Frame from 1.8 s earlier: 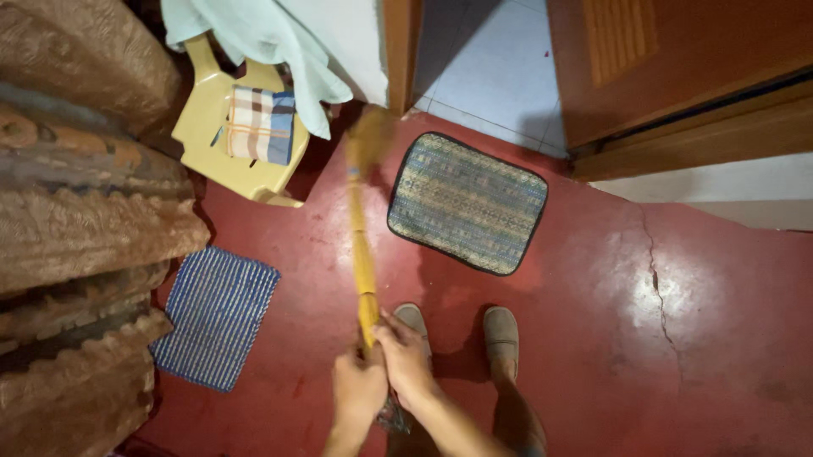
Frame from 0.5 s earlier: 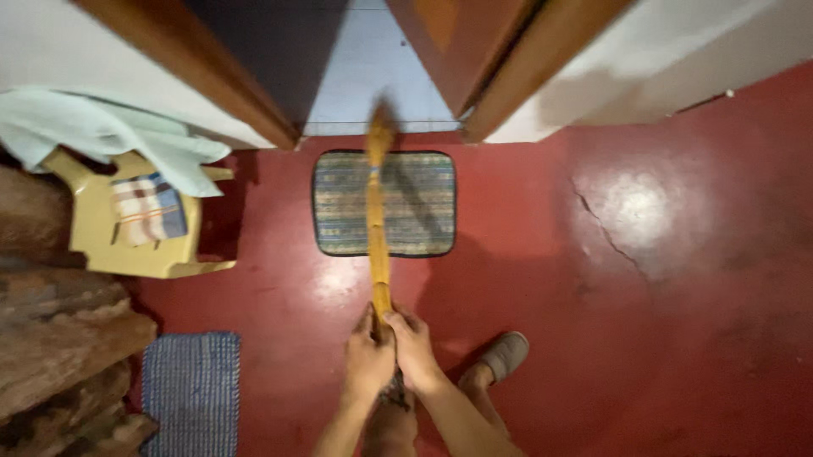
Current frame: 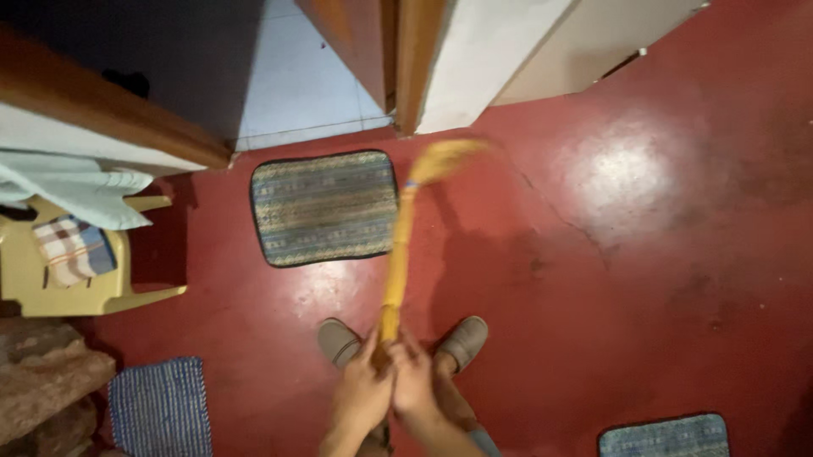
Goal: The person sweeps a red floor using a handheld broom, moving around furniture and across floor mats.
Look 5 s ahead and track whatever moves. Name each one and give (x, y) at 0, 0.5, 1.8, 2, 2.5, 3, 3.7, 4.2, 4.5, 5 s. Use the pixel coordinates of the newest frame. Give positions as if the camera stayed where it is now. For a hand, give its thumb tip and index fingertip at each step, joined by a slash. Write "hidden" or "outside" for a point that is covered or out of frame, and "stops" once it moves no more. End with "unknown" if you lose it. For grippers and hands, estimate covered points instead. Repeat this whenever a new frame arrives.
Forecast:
yellow handheld broom: (399, 254) (476, 225) (465, 288) (555, 284) (545, 265) (589, 229) (616, 170) (609, 188) (606, 180) (639, 184)
left hand: (393, 364)/(376, 326) (475, 277)/(469, 270) (496, 362)/(476, 359) (552, 343)/(541, 336) (563, 334)/(553, 328) (603, 332)/(576, 306) (625, 228)/(606, 223) (642, 285)/(608, 269) (675, 265)/(640, 260) (716, 266)/(681, 261)
right hand: (394, 342)/(389, 326) (472, 277)/(458, 276) (486, 356)/(471, 353) (543, 342)/(529, 331) (555, 327)/(536, 326) (599, 323)/(586, 299) (624, 231)/(604, 221) (645, 274)/(623, 260) (674, 260)/(645, 249) (698, 272)/(673, 257)

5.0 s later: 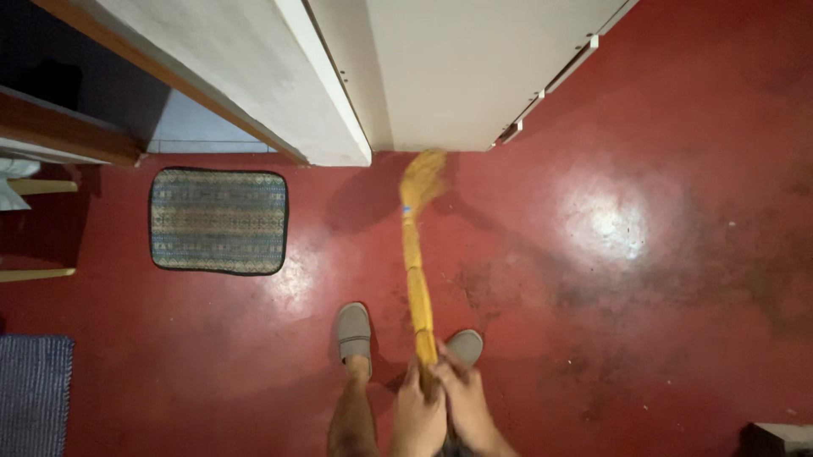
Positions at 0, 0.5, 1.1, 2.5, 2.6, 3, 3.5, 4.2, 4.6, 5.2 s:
yellow handheld broom: (414, 267) (437, 262) (433, 256) (441, 264) (425, 271) (466, 244) (491, 266) (588, 256) (628, 256) (606, 279)
left hand: (440, 369)/(428, 354) (445, 338)/(438, 332) (442, 328)/(438, 323) (453, 361)/(441, 340) (440, 398)/(434, 380) (475, 301)/(470, 299) (502, 360)/(477, 337) (566, 363)/(550, 326) (593, 318)/(589, 297) (513, 281)/(532, 266)
right hand: (439, 369)/(437, 347) (444, 334)/(438, 345) (443, 319)/(433, 311) (449, 358)/(445, 333) (437, 374)/(433, 346) (473, 299)/(463, 291) (496, 355)/(491, 333) (551, 352)/(550, 328) (580, 313)/(579, 296) (518, 280)/(523, 276)

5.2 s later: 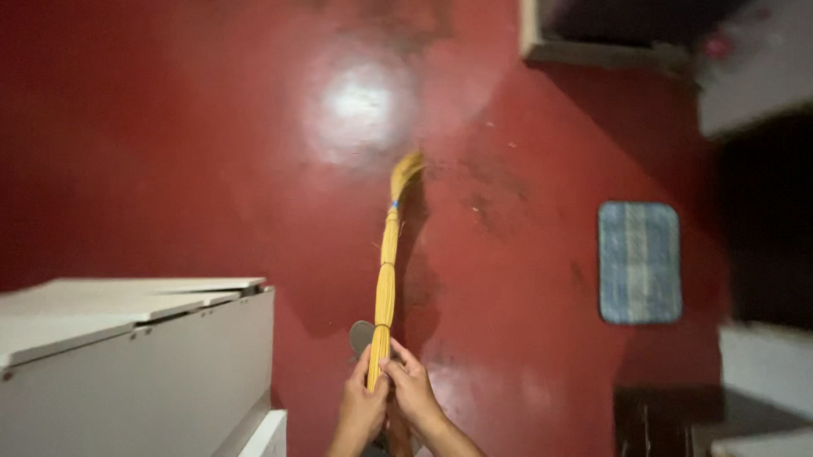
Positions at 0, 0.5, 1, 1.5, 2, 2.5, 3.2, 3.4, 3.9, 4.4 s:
yellow handheld broom: (387, 264) (532, 399) (506, 432) (465, 288) (406, 316) (374, 235) (332, 210) (423, 260) (554, 383) (504, 228)
left hand: (386, 366)/(374, 337) outside/(491, 447) outside (418, 360)/(414, 334) (365, 355)/(361, 347) (311, 311)/(308, 282) (303, 288)/(296, 274) (367, 335)/(370, 315) (513, 409)/(501, 401) (484, 303)/(472, 288)
right hand: (386, 357)/(385, 337) outside/(483, 439) outside/(464, 455) (436, 396)/(432, 377) (376, 378)/(369, 366) (361, 347)/(359, 333) (381, 357)/(379, 342) (418, 358)/(416, 344) (511, 406)/(499, 396) (490, 327)/(485, 314)

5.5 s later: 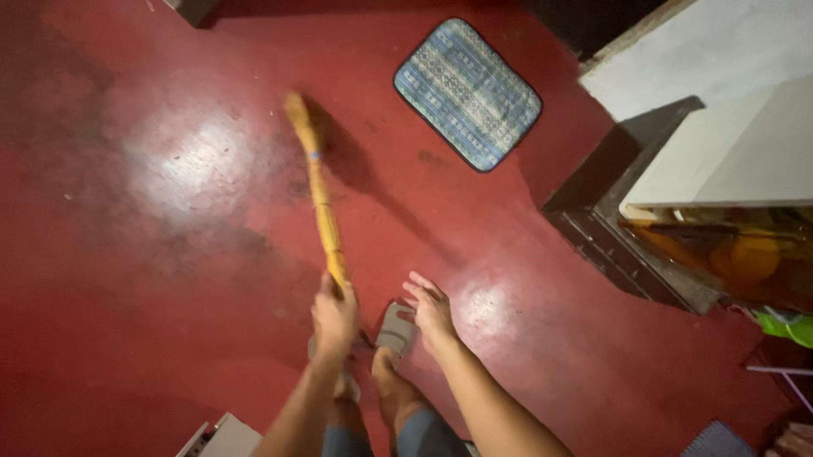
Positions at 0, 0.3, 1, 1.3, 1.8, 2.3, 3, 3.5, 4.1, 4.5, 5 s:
yellow handheld broom: (323, 207) (431, 201) (259, 148) (297, 189) (270, 134) (525, 184) (582, 145) (617, 120) (601, 77) (554, 53) outside
left hand: (345, 285)/(333, 276) (420, 292)/(414, 272) (277, 241)/(270, 224) (293, 257)/(295, 252) (279, 236)/(267, 224) (492, 244)/(486, 236) (556, 214)/(537, 200) (592, 183)/(584, 176) (575, 139)/(565, 141) (540, 83)/(530, 96) (501, 62)/(496, 69)
right hand: (415, 288)/(413, 275) (430, 264)/(423, 256) (343, 213)/(346, 206) (330, 228)/(337, 221) (344, 210)/(351, 204) (501, 219)/(493, 216) (539, 219)/(532, 214) (573, 208)/(562, 204) (585, 171)/(575, 173) (558, 152)/(551, 155) (528, 100)/(527, 101)

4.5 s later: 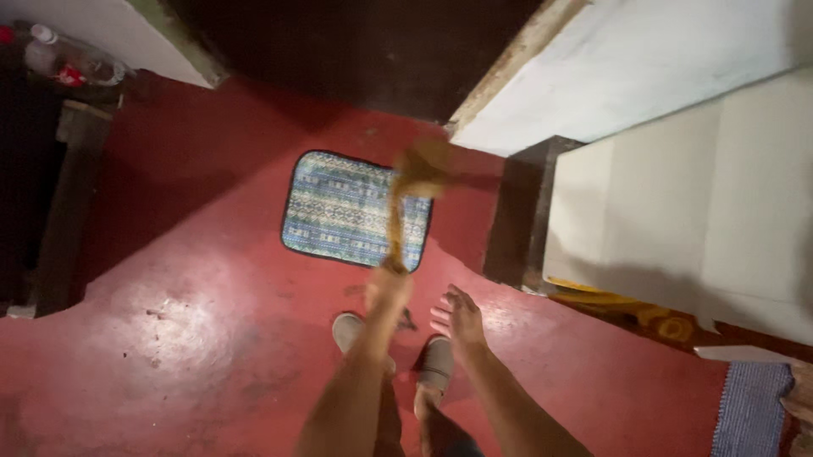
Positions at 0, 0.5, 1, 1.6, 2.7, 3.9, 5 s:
yellow handheld broom: (395, 222) (339, 229) (243, 198) (243, 194) (200, 370) (178, 155) (118, 236)
left hand: (397, 265)/(397, 268) (340, 321)/(343, 316) (264, 249)/(268, 252) (276, 262)/(281, 256) (267, 381)/(267, 382) (254, 199)/(253, 196) (195, 234)/(203, 239)
right hand: (452, 296)/(450, 288) (397, 275)/(398, 264) (355, 253)/(357, 243) (291, 227)/(293, 218) (302, 284)/(299, 275) (269, 159)/(269, 157) (252, 155)/(252, 153)

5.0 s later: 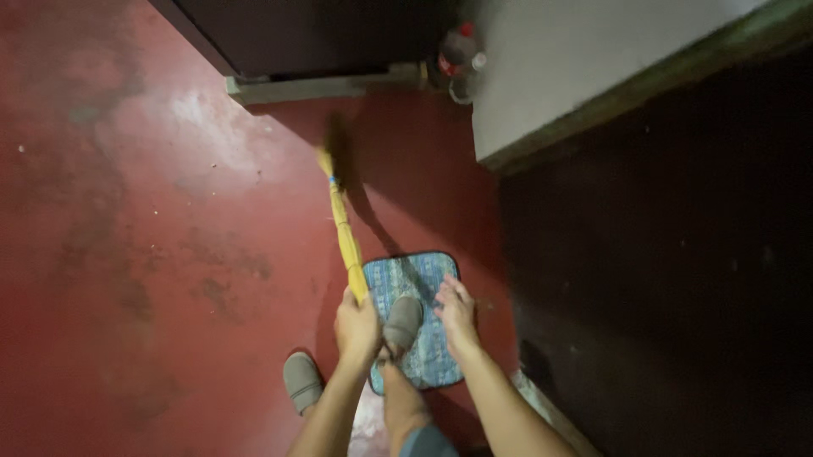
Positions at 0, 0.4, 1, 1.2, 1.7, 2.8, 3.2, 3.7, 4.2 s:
yellow handheld broom: (343, 226) (431, 225) (324, 209) (355, 192) (160, 214) (41, 248) (11, 291) outside outside
left hand: (368, 294)/(363, 291) (429, 302)/(428, 289) (339, 301)/(334, 286) (363, 262)/(364, 251) (181, 293)/(190, 282) (47, 359)/(49, 335) (26, 352)/(32, 343) outside outside
right hand: (447, 287)/(445, 276) (442, 268)/(439, 258) (395, 250)/(396, 240) (389, 246)/(393, 235) (285, 256)/(294, 246) (158, 292)/(174, 278) (153, 309)/(165, 296) (109, 333)/(125, 315) (101, 359)/(116, 343)

